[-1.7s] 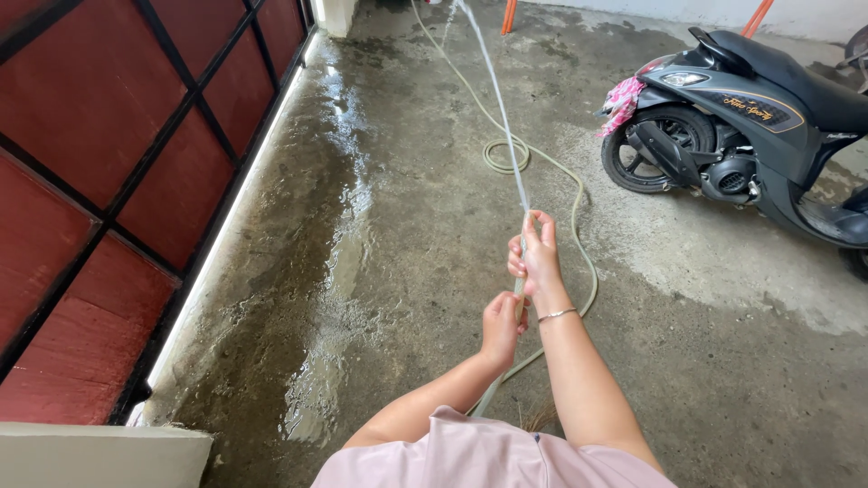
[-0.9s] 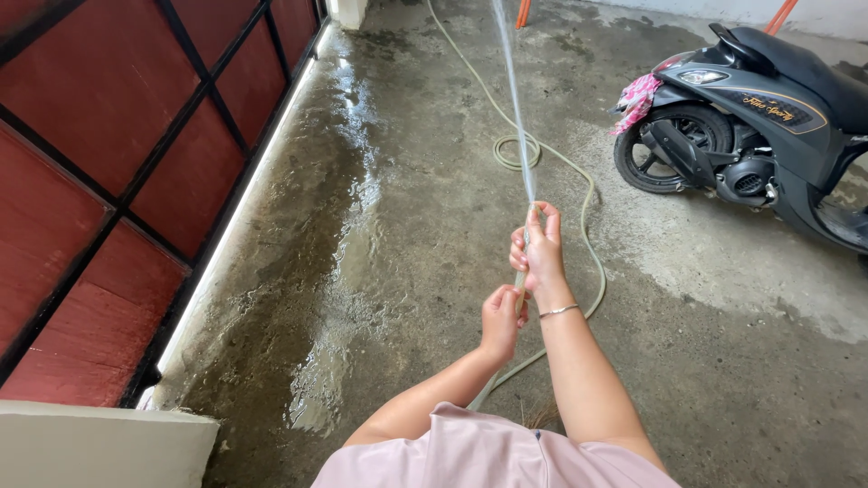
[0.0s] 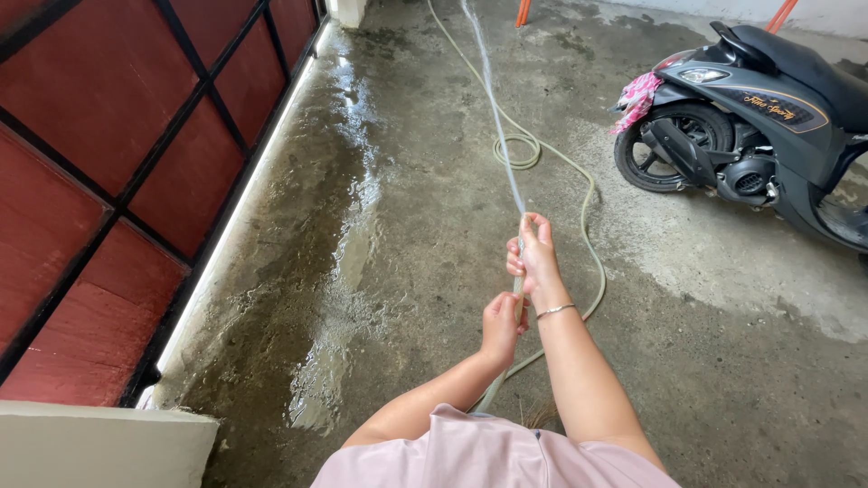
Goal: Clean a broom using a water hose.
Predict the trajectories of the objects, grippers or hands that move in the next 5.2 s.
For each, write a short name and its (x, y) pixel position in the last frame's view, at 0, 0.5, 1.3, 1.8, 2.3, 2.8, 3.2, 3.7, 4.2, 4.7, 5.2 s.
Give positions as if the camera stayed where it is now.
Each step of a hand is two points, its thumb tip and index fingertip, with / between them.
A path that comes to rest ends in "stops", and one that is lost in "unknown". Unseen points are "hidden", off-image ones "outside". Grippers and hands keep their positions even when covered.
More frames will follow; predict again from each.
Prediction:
pale green water hose: (518, 285) (508, 294) (514, 298) (524, 318) (529, 317) (526, 299) (521, 264) (525, 243) (515, 259) (523, 262) (534, 292)
left hand: (516, 295)/(527, 305) (505, 304)/(514, 315) (505, 304)/(513, 308) (498, 291)/(502, 287) (490, 297)/(495, 295) (483, 296)/(487, 293) (465, 287)/(470, 282) (457, 285)/(462, 281) (456, 284)/(460, 279) (454, 286)/(459, 282) (465, 289)/(469, 284)
right hand: (526, 218)/(524, 216) (516, 238)/(511, 232) (515, 243)/(514, 245) (530, 258)/(528, 259) (534, 252)/(531, 253) (529, 224)/(527, 224) (525, 177)/(523, 179) (528, 152)/(525, 156) (510, 179)/(508, 181) (528, 181)/(523, 181) (550, 222)/(545, 222)

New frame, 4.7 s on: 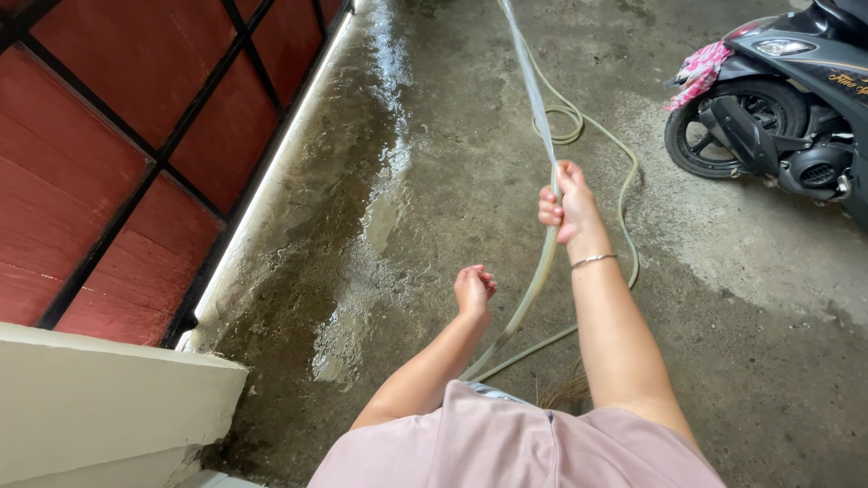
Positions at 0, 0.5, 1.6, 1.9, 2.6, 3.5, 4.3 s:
pale green water hose: (549, 249) (559, 281) (590, 301) (580, 308) (598, 303) (597, 297) (519, 293)
left hand: (477, 270)/(482, 265) (488, 273)/(493, 269) (497, 286)/(502, 281) (497, 287)/(502, 282) (501, 285)/(505, 281) (498, 285)/(503, 280) (470, 275)/(473, 270)
right hand: (560, 165)/(555, 165) (581, 209)/(576, 209) (630, 229)/(625, 227) (617, 243)/(609, 242) (643, 232)/(635, 231) (637, 221)/(629, 222) (518, 215)/(515, 214)

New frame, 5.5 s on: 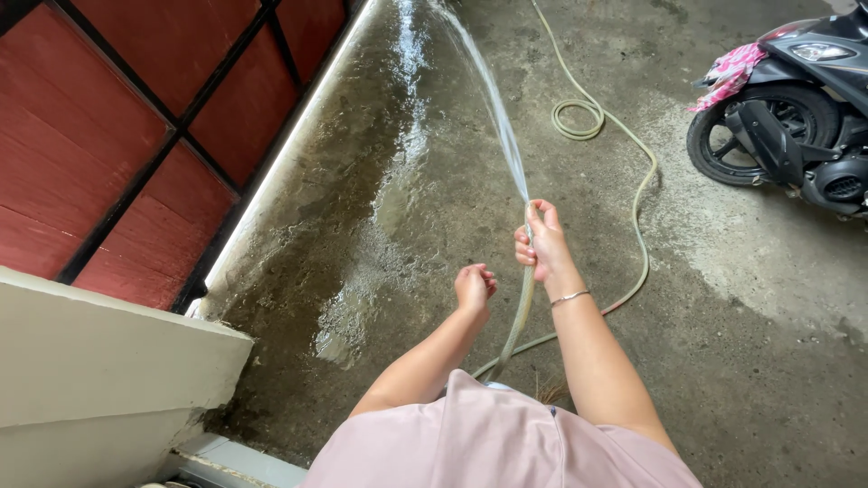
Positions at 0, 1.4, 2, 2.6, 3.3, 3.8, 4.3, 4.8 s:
pale green water hose: (528, 286) (530, 275) (525, 286) (533, 286) (530, 291) (531, 312) (538, 339) (510, 339)
left hand: (480, 270)/(484, 265) (479, 267)/(483, 262) (480, 268)/(484, 262) (481, 267)/(485, 262) (479, 269)/(484, 265) (482, 272)/(487, 268) (514, 290)/(522, 283) (500, 242)/(505, 231)
right hand: (531, 205)/(529, 206) (531, 190)/(528, 187) (518, 206)/(514, 202) (534, 203)/(531, 201) (530, 210)/(528, 209) (533, 243)/(531, 244) (555, 276)/(554, 277) (512, 272)/(509, 273)

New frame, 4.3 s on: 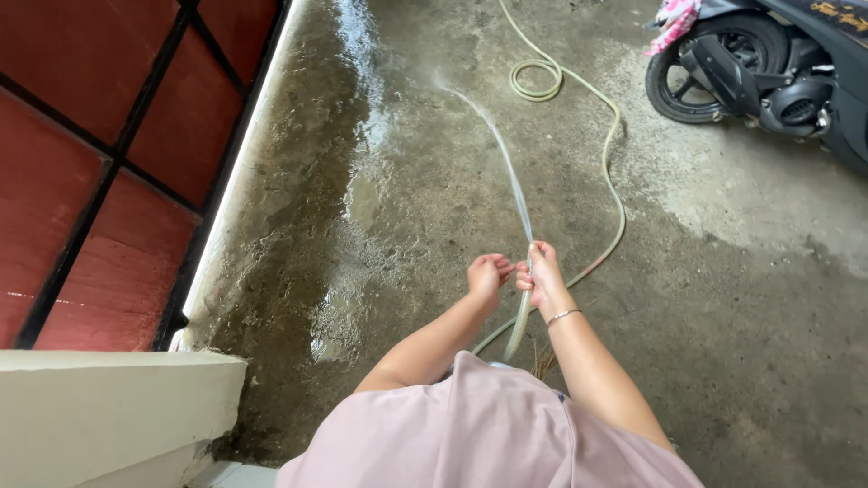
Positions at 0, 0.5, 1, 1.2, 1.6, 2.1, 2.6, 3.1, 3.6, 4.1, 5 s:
pale green water hose: (523, 308) (496, 312) (467, 293) (457, 289) (450, 304) (455, 317) (509, 335) (535, 360) (551, 372) (560, 373) (617, 362)
left hand: (494, 262)/(502, 253) (474, 216)/(478, 204) (414, 183)/(413, 171) (387, 214)/(384, 205) (305, 262)/(296, 256) (328, 265)/(324, 255) (374, 267)/(382, 261) (445, 277)/(454, 274) (514, 316)/(525, 317) (545, 374)/(542, 380) (604, 372)/(600, 395)
right hand: (533, 243)/(532, 244) (488, 245)/(486, 246) (454, 223)/(454, 222) (443, 217)/(444, 217) (441, 237)/(440, 238) (469, 253)/(469, 255) (562, 295)/(561, 297) (585, 317)/(583, 319) (610, 337)/(608, 337) (620, 339)/(617, 337) (653, 317)/(655, 312)

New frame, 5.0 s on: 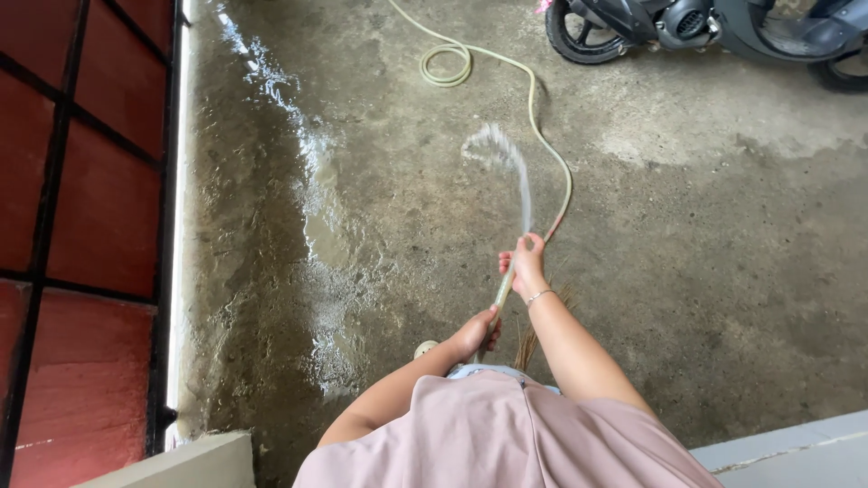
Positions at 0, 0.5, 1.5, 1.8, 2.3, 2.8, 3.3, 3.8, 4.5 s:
pale green water hose: (505, 289) (506, 289) (463, 270) (461, 280) (480, 282) (483, 327) (501, 338) (511, 342) (501, 289)
left hand: (495, 303)/(500, 324) (503, 302)/(510, 326) (463, 284)/(469, 307) (459, 294)/(465, 317) (463, 298)/(460, 324) (475, 338)/(465, 358) (488, 346)/(472, 368) (498, 349)/(486, 374) (491, 296)/(477, 318)
right hand: (519, 237)/(522, 231) (511, 234)/(512, 230) (628, 258)/(622, 241) (606, 259)/(613, 237) (565, 268)/(583, 242) (516, 276)/(534, 265) (542, 295)/(550, 294) (551, 297)/(558, 297) (543, 248)/(552, 250)

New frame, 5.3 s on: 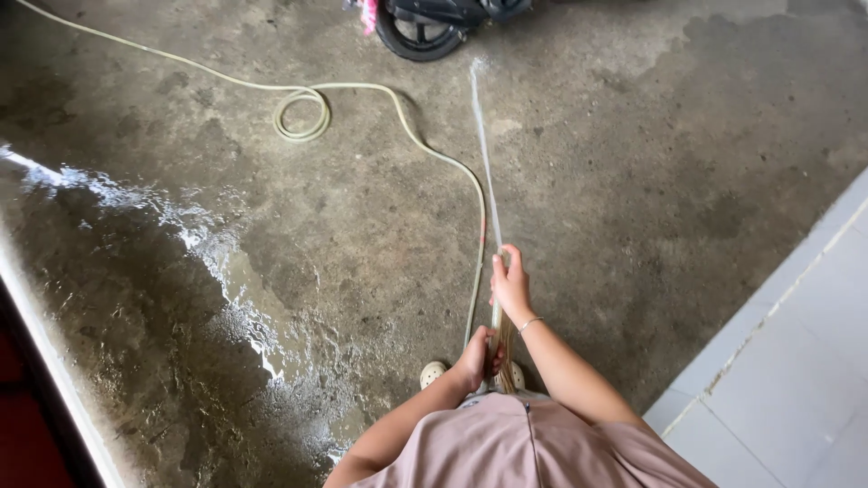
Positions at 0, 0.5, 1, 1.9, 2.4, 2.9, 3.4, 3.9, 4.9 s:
pale green water hose: (496, 313) (512, 309) (515, 308) (534, 289) (536, 279) (536, 277) (534, 276) (532, 271) (530, 269)
left hand: (494, 327)/(499, 352) (509, 323)/(516, 345) (513, 321)/(522, 345) (529, 301)/(535, 325) (531, 291)/(537, 315) stops
right hand: (493, 257)/(500, 247) (505, 253)/(509, 244) (505, 251)/(509, 242) (534, 226)/(538, 217) (537, 215)/(542, 205) (539, 215)/(543, 207) (544, 212)/(540, 205) (542, 211)/(539, 203) (530, 203)/(527, 198)

